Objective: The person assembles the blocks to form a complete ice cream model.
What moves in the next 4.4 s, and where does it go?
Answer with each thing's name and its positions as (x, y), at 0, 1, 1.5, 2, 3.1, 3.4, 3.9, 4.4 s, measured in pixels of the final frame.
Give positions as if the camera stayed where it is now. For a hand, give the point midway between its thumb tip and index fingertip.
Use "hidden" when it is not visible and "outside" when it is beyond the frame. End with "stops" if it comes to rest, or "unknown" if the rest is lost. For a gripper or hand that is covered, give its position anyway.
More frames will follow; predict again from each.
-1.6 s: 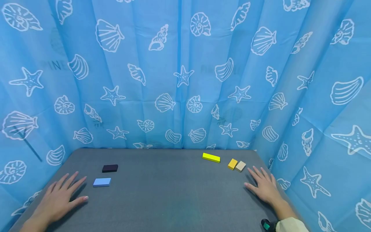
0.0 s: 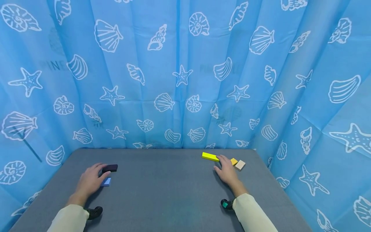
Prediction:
long yellow block: (210, 157) (209, 158) (206, 163) (206, 164) (196, 176) (191, 179) (185, 182) (179, 186)
dark purple block: (110, 168) (111, 168) (118, 168) (125, 170) (147, 174) (153, 174) (158, 174) (166, 174)
left hand: (112, 169) (114, 171) (121, 172) (129, 174) (149, 177) (154, 176) (158, 176) (165, 176)
right hand: (219, 162) (213, 164) (210, 168) (209, 172) (198, 183) (194, 186) (188, 190) (182, 194)

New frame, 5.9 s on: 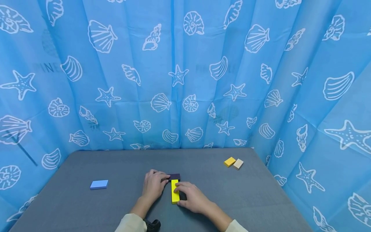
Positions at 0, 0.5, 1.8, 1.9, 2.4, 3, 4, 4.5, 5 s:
left hand: (172, 178) (172, 178) (179, 186) stops
right hand: (178, 198) (178, 198) (188, 190) (190, 188) (203, 182) (211, 173) (232, 165) (233, 166) (228, 167)

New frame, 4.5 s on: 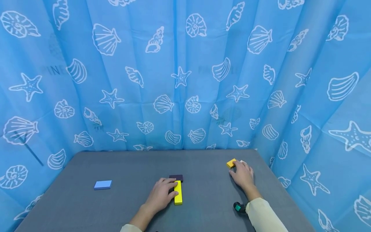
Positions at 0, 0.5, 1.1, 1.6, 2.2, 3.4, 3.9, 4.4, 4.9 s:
orange-yellow block: (232, 163) (227, 164) (218, 164) (208, 165) (197, 169) (182, 171) (178, 171) stops
right hand: (236, 167) (231, 168) (222, 168) (212, 168) (202, 171) (188, 173) (185, 173) stops

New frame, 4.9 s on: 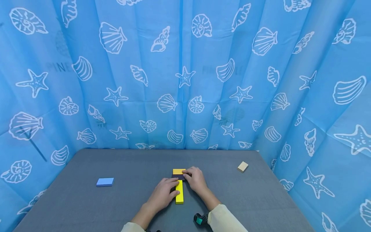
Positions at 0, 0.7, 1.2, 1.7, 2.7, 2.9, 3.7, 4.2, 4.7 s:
left hand: (184, 188) (184, 188) (185, 188) (185, 187) (184, 183) (184, 183) (157, 178) (132, 174) (116, 174)

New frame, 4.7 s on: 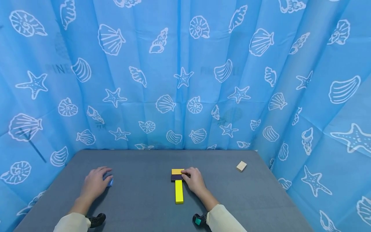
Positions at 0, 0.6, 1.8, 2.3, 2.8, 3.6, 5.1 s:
light blue block: (110, 183) (106, 183) (123, 175) (131, 172) (141, 170) (157, 167) (173, 166)
left hand: (115, 174) (104, 178) (120, 174) (128, 173) (139, 169) (157, 169) (174, 171)

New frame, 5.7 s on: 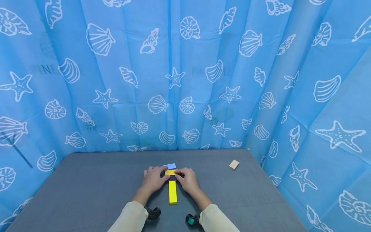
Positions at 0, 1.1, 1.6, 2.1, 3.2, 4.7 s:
right hand: (179, 174) (179, 174) (180, 173) (192, 173) (218, 171) (237, 167)

